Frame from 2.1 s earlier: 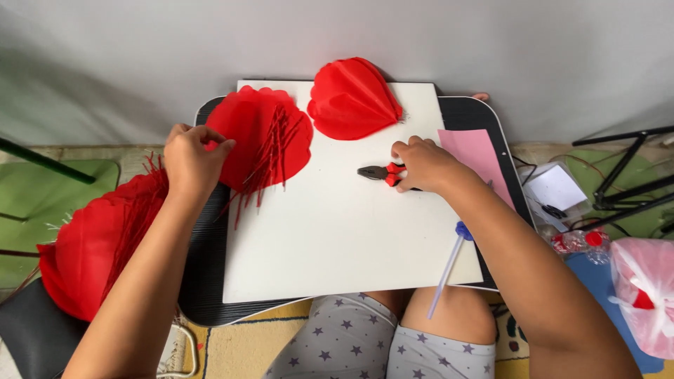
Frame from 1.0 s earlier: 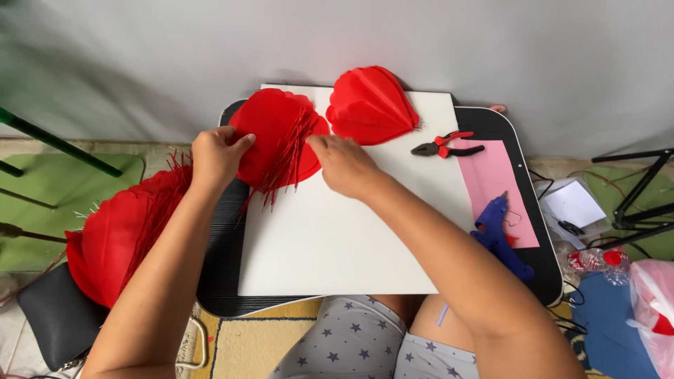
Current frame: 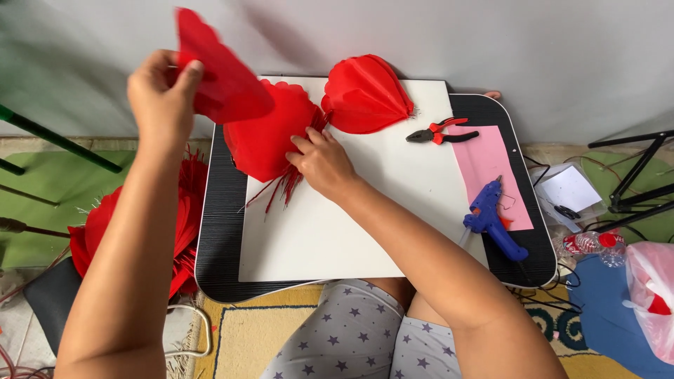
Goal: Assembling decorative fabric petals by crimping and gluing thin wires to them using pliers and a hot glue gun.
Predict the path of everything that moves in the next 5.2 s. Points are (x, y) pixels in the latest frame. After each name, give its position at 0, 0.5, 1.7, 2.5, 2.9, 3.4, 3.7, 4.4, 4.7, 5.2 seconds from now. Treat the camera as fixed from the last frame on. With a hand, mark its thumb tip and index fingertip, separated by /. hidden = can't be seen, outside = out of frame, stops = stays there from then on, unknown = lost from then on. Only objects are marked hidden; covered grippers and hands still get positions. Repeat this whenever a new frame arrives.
red scalloped fabric petal: (219, 76) (374, 185) (381, 225) (404, 225) (398, 241) (398, 218) (385, 232) (369, 269) (368, 306) (348, 354)
thin red wire: hidden (425, 288) (347, 231) (322, 221) stops
black-handled scissors: (564, 211) (564, 211) (564, 211) (564, 211) (564, 211) (564, 211) (555, 220) (615, 208) (602, 300) (425, 333)
left hand: (195, 64)/(195, 68) (349, 206)/(343, 196) (318, 248)/(319, 234) (324, 239)/(344, 210) (352, 240)/(367, 225) (371, 213)/(364, 206) (392, 206)/(396, 206) (398, 225)/(411, 224) (404, 264)/(416, 260) (390, 315)/(408, 322)
right hand: (307, 157)/(293, 156) (461, 247)/(445, 248) (376, 197)/(358, 192) (408, 265)/(414, 237) outside (607, 222)/(595, 215) (565, 223)/(562, 222) (604, 212)/(623, 206) (634, 335)/(590, 287) (445, 344)/(418, 306)

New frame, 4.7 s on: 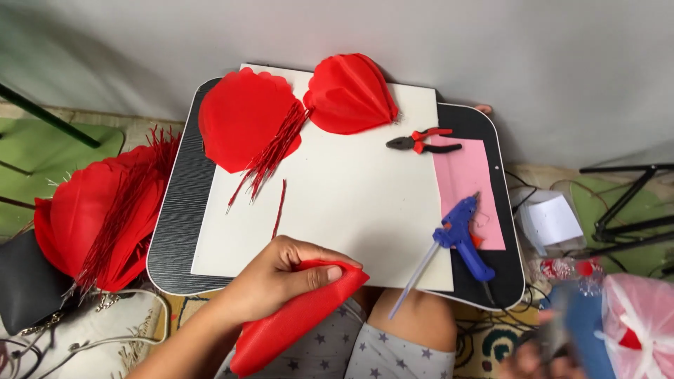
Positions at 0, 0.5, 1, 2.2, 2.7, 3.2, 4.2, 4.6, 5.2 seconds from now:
red scalloped fabric petal: (298, 314) (260, 367) (272, 351) (280, 351) (273, 361) (279, 361) (292, 253) (367, 182) (330, 188)
thin red wire: (278, 218) (278, 218) (278, 218) (278, 218) (278, 218) (278, 218) (278, 218) (278, 218) (258, 227)
black-handled scissors: (554, 332) (360, 351) (363, 337) (354, 333) (353, 334) (356, 336) (560, 235) (521, 235) (521, 235)
left hand: (343, 273)/(360, 271) (313, 328)/(335, 335) (323, 316)/(336, 311) (319, 326)/(343, 322) (318, 331)/(342, 327) (332, 330)/(351, 333) (257, 244)/(289, 243) (315, 182)/(325, 187) (317, 185)/(318, 163)
right hand: (582, 372)/(546, 317) (381, 361)/(361, 319) (342, 375)/(370, 319) (336, 357)/(364, 316) (333, 362)/(362, 321) (336, 363)/(362, 332) (551, 240)/(565, 251) (581, 204)/(579, 207) (241, 262)/(247, 249)

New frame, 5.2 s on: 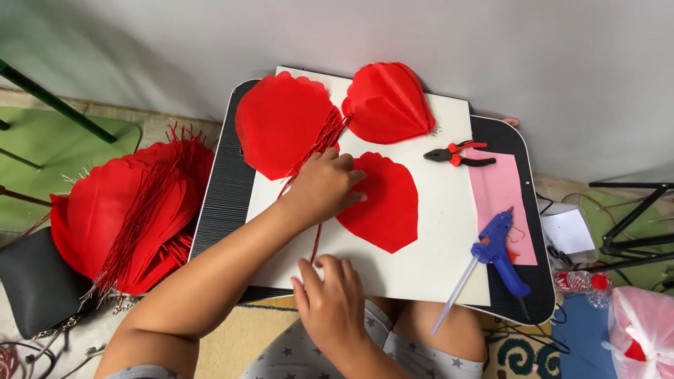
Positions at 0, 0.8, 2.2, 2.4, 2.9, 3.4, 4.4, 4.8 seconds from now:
red scalloped fabric petal: (379, 202) (384, 215) stops
thin red wire: (316, 242) (369, 225) (361, 223) (361, 218) (381, 222) (386, 228) (366, 233) (370, 234)
left hand: (361, 198)/(362, 175) (363, 188)/(366, 188) (368, 194)/(372, 190) (368, 193)/(372, 187) (374, 224)/(380, 221) (344, 192)/(349, 178) (330, 188)/(345, 185) (332, 191)/(338, 186)
right hand: (296, 276)/(301, 264) (369, 269)/(378, 267) (366, 266)/(354, 255) (354, 275)/(360, 265) (394, 276)/(392, 278) (409, 284)/(409, 289) (408, 291)/(408, 288) (397, 287)/(403, 287)

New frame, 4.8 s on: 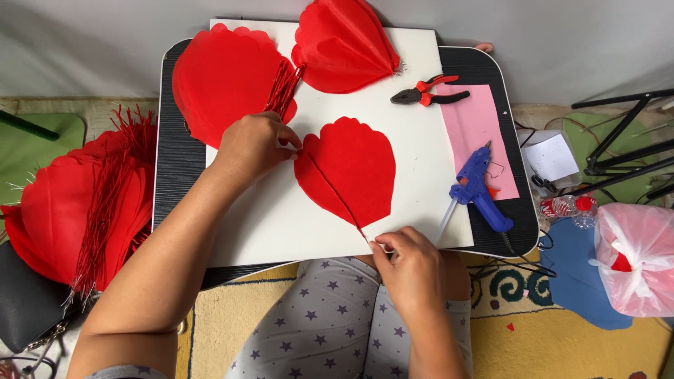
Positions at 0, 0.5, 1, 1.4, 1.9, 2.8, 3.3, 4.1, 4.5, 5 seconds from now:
blue hot glue gun: (473, 185) (473, 185) (473, 185) (473, 185) (473, 185) (473, 185) (473, 185) (474, 177) (513, 179) (507, 176)
left hand: (293, 154)/(297, 147) (295, 171)/(306, 147) (307, 181)/(321, 171) (319, 187)/(326, 183) (321, 183)/(332, 182) (300, 164)/(308, 157) (299, 174)/(296, 178) (326, 226)/(332, 199) (321, 223)/(327, 191) (313, 195)/(325, 170)
right hand: (372, 244)/(378, 243) (361, 241)/(365, 238) (363, 239)/(367, 242) (362, 240)/(366, 239) (360, 235)/(349, 218) (356, 230)/(348, 214) (457, 205)/(450, 190) (482, 213)/(493, 176) (503, 213)/(531, 181) (507, 197)/(484, 190)

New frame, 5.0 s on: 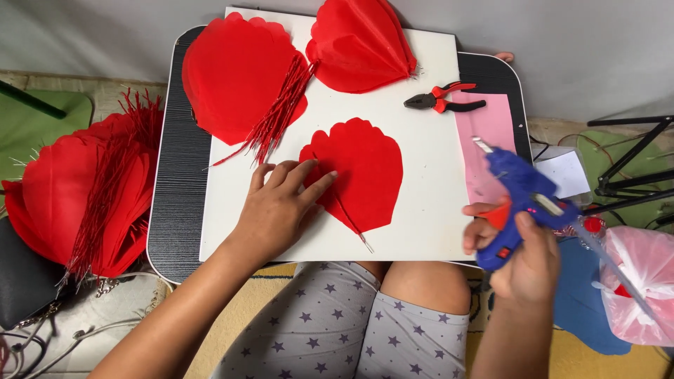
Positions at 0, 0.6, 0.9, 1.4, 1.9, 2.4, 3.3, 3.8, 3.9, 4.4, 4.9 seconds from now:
blue hot glue gun: (523, 195) (412, 177) (412, 179) (394, 165) (390, 151) (394, 151) (406, 154) stops
left hand: (318, 197)/(333, 172) (314, 208)/(323, 179) (315, 207)/(320, 175) (317, 207)/(306, 175) (323, 221)/(318, 176) (325, 226)/(321, 181) (350, 256)/(349, 258) (365, 241)/(361, 247) (367, 241)/(361, 247) (332, 196)/(339, 175) (326, 206)/(330, 177)
right hand: (520, 215)/(497, 206) (414, 190)/(396, 188) (411, 194)/(394, 189) (390, 182)/(381, 191) (391, 163)/(380, 166) (393, 163)/(379, 167) stops

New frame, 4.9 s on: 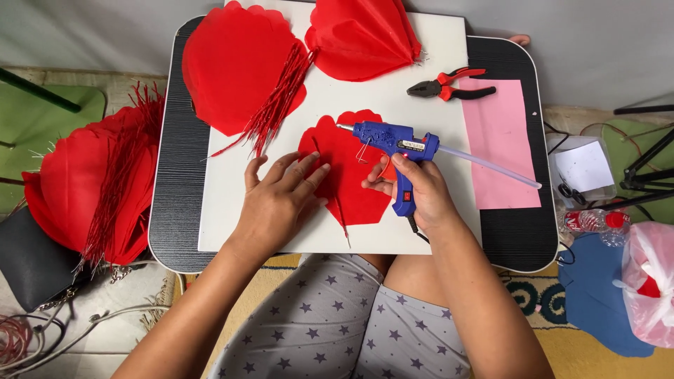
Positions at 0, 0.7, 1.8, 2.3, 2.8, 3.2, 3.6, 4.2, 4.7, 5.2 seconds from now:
blue hot glue gun: (398, 144) (397, 144) (358, 145) (353, 144) (349, 144) (348, 144) (346, 144) (345, 146) (349, 150) (351, 151)
left hand: (322, 198)/(325, 169) (333, 208)/(319, 170) (331, 208)/(311, 168) stops
right hand: (393, 153)/(380, 156) (393, 153)/(380, 157) (351, 159)/(351, 177) (345, 158)/(349, 175) (345, 158)/(347, 174) (343, 157)/(347, 175) (344, 159)/(350, 177) (345, 162)/(350, 179) (347, 164)/(353, 184) (349, 167)/(356, 190)

